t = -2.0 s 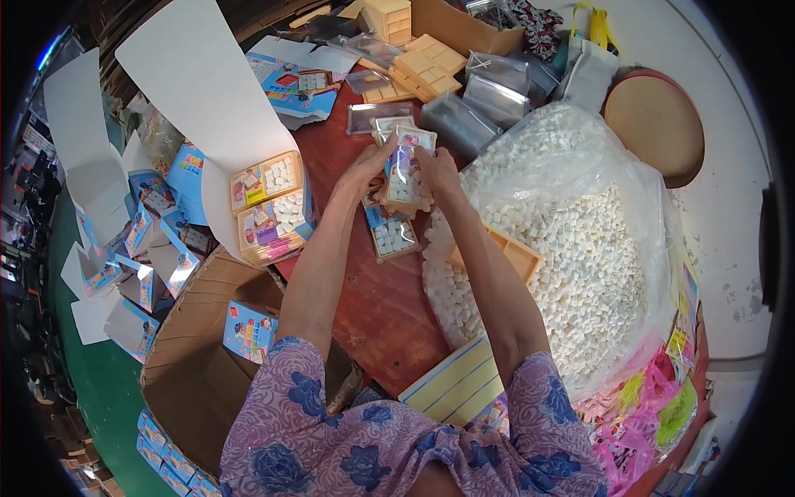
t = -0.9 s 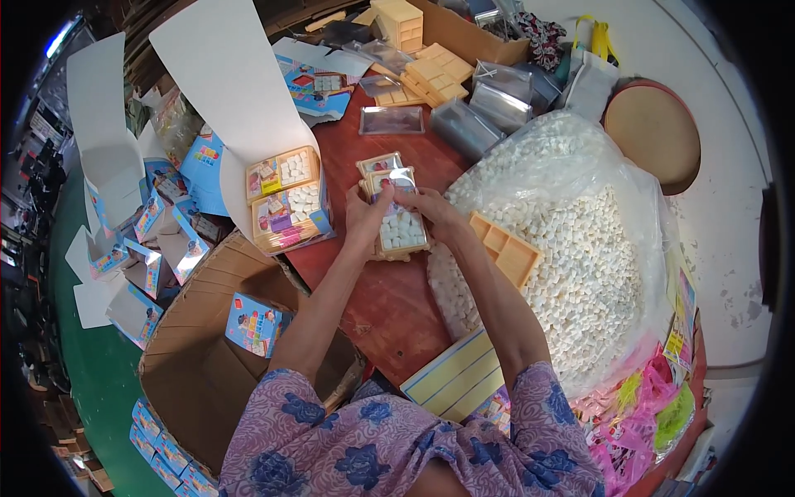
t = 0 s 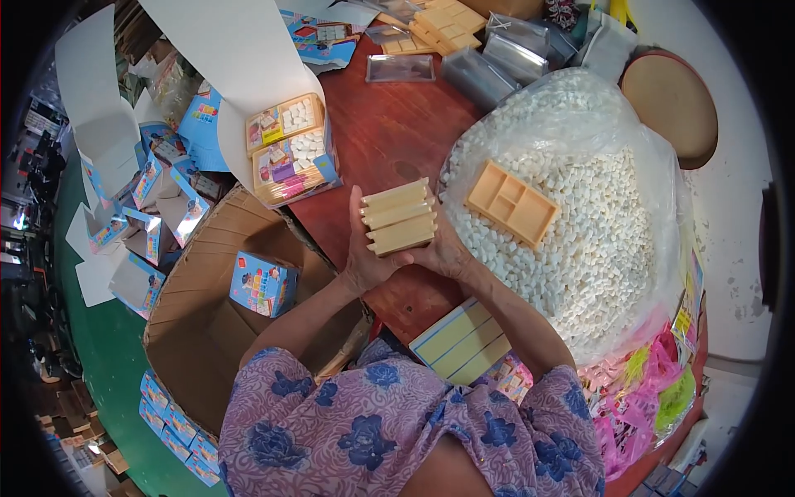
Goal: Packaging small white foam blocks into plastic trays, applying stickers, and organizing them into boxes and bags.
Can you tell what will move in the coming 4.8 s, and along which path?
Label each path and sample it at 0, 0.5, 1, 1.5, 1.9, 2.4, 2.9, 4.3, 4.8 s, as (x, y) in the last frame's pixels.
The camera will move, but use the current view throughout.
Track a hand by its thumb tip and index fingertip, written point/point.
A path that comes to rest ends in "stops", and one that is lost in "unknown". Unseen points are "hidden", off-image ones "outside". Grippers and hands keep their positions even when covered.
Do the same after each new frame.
stack of filled beige trays: (399, 217) (399, 204) (397, 226) (398, 227) (417, 239) (338, 104) (287, 96) (310, 116) (295, 113)
left hand: (416, 267)/(362, 193) (420, 242)/(393, 199) (426, 252)/(392, 205) (428, 273)/(403, 218) (442, 296)/(435, 249) (315, 111)/(330, 87) (271, 91)/(301, 84) (281, 129)/(254, 90) (293, 126)/(293, 97)
right hand: (401, 256)/(409, 187) (408, 256)/(416, 190) (404, 273)/(401, 197) (431, 304)/(454, 214) (447, 297)/(465, 228) (378, 133)/(386, 94) (299, 90)/(316, 81) (313, 106)/(335, 97) (318, 126)/(307, 94)

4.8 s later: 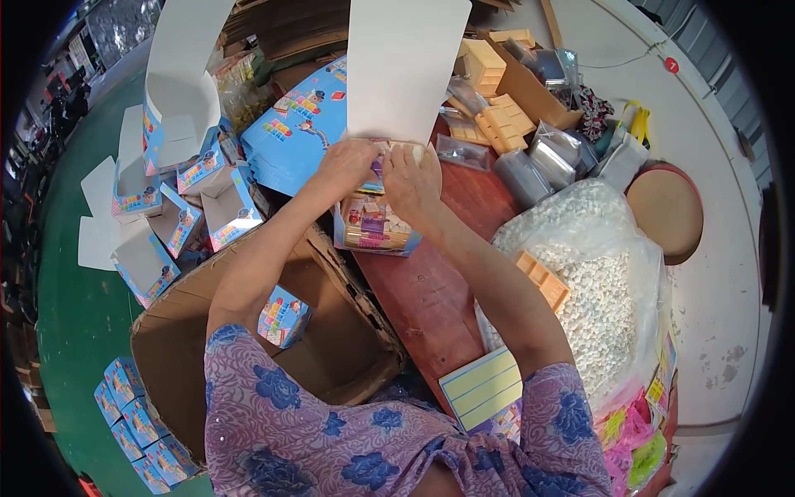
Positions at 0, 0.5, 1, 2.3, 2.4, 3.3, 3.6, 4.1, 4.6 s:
left hand: (374, 177)/(382, 151) (375, 165)/(357, 137) (368, 175)/(348, 124) (497, 173)/(481, 183) (501, 166)/(477, 177) (497, 161)/(485, 166) (494, 158)/(491, 162) (510, 155)/(509, 150) (511, 150)/(513, 147)
right hand: (394, 185)/(395, 154) (399, 176)/(399, 148) (386, 185)/(381, 150) (525, 351)/(532, 335) (530, 358)/(537, 344) (615, 323)/(618, 321) (615, 297)/(619, 299) (584, 311)/(591, 293) (586, 250)/(597, 233)

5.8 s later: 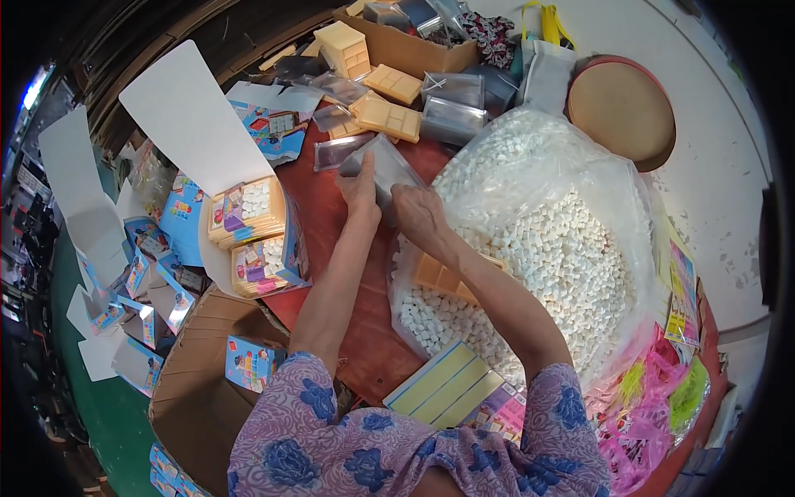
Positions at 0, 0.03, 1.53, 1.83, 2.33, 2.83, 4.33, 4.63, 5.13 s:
thick stack of clear plastic lids: (383, 174) (381, 174) (371, 189) (371, 189) (371, 189) (371, 189) (373, 188) (379, 189) (361, 209)
thin stack of clear plastic lids: hidden hidden (564, 241) (625, 222) (635, 226) stops
left hand: (370, 152)/(351, 164) (371, 153)/(350, 165) (540, 224)/(544, 222) (542, 199)/(537, 176) (536, 225)/(542, 203) (543, 227)/(542, 215) (365, 184)/(330, 187) (370, 189)/(366, 196) (352, 222)/(366, 208)
right hand: (399, 205)/(406, 204) (397, 205)/(404, 204) (567, 256)/(560, 240) (626, 226)/(623, 226) (633, 226)/(634, 232) (558, 232)/(560, 220) (432, 198)/(427, 183) (386, 189)/(392, 179) (391, 189)/(385, 175)

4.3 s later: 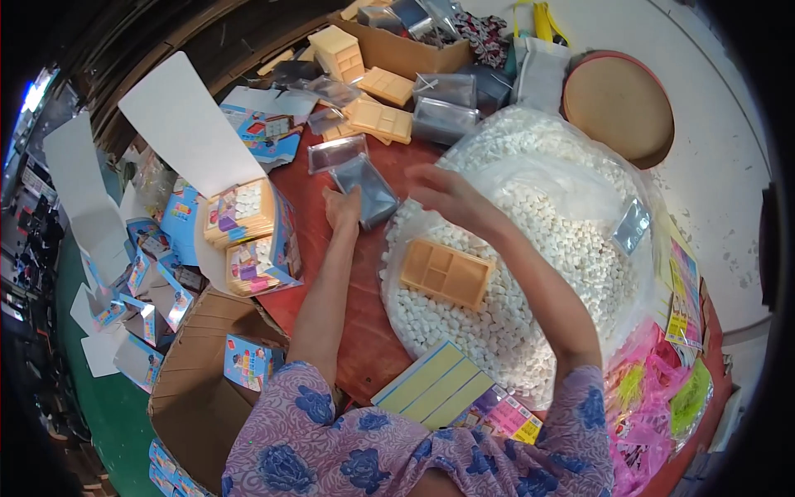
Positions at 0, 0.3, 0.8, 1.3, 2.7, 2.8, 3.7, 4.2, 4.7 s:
thick stack of clear plastic lids: (365, 190) (371, 191) (351, 210) (369, 239) (364, 216) (363, 215) (351, 252) stops
few nested clear plastic lids: (337, 153) (337, 153) (337, 153) (338, 159) (326, 126) (310, 116) (567, 336) (555, 303) (541, 283)
left hand: (357, 186)/(324, 189) (362, 191)/(359, 198) (343, 224)/(357, 209) (350, 236)/(377, 223) (363, 219)/(358, 212) (359, 218)/(352, 213) (380, 267)/(358, 245) (527, 308)/(540, 293) (527, 288)/(529, 280)
right hand: (417, 198)/(413, 183) (378, 190)/(385, 181) (380, 190)/(376, 177) (357, 176)/(361, 173) (343, 147)/(337, 141) (342, 155)/(334, 140) (524, 396)/(552, 371) (562, 351)/(557, 337) (559, 283)/(558, 276)

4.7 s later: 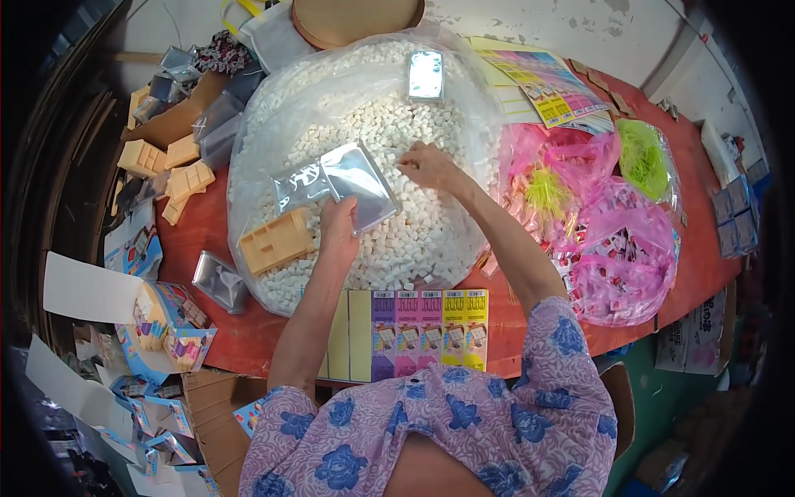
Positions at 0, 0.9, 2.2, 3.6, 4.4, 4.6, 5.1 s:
few nested clear plastic lids: (359, 186) (364, 194) (338, 187) (350, 191) (348, 194) (347, 198) (339, 193)
left hand: (361, 200)/(360, 192) (348, 170)/(385, 163) (340, 165)/(346, 161) (327, 176)/(362, 160) (321, 184)/(375, 171) (317, 183)/(365, 165) (328, 177)/(357, 161)
right hand: (403, 171)/(402, 166) (392, 184)/(391, 161) (412, 174)/(409, 170) (373, 214)/(375, 218) (362, 220)/(365, 223) (365, 220)/(369, 225) (387, 196)/(393, 201)

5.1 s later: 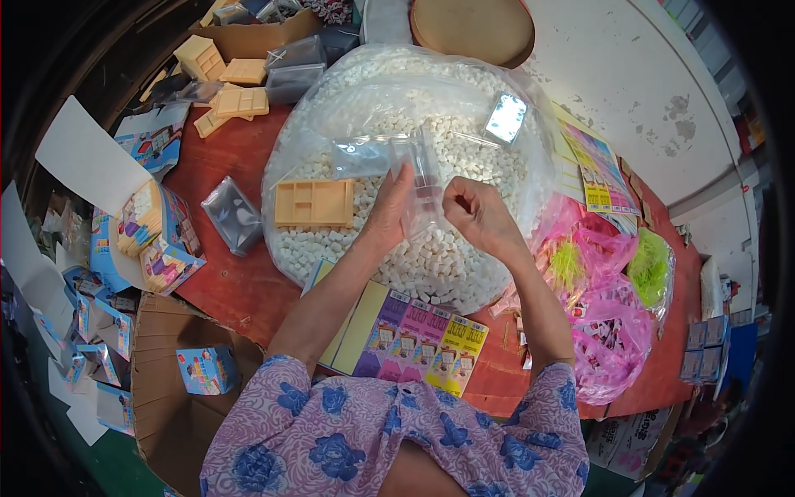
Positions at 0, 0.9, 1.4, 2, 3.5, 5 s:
few nested clear plastic lids: (416, 184) (419, 189) (413, 202) (419, 196) (405, 184) (426, 180)
left hand: (402, 163)/(425, 161) (421, 181)/(436, 177) (411, 181)/(443, 204) (390, 176)/(439, 184) (383, 149)/(406, 152) (404, 148)/(439, 156)
right hand: (448, 206)/(451, 213) (488, 168)/(489, 172) (415, 212)/(415, 217) (416, 215)/(416, 222) (456, 150)/(462, 151) (430, 205)/(431, 210)

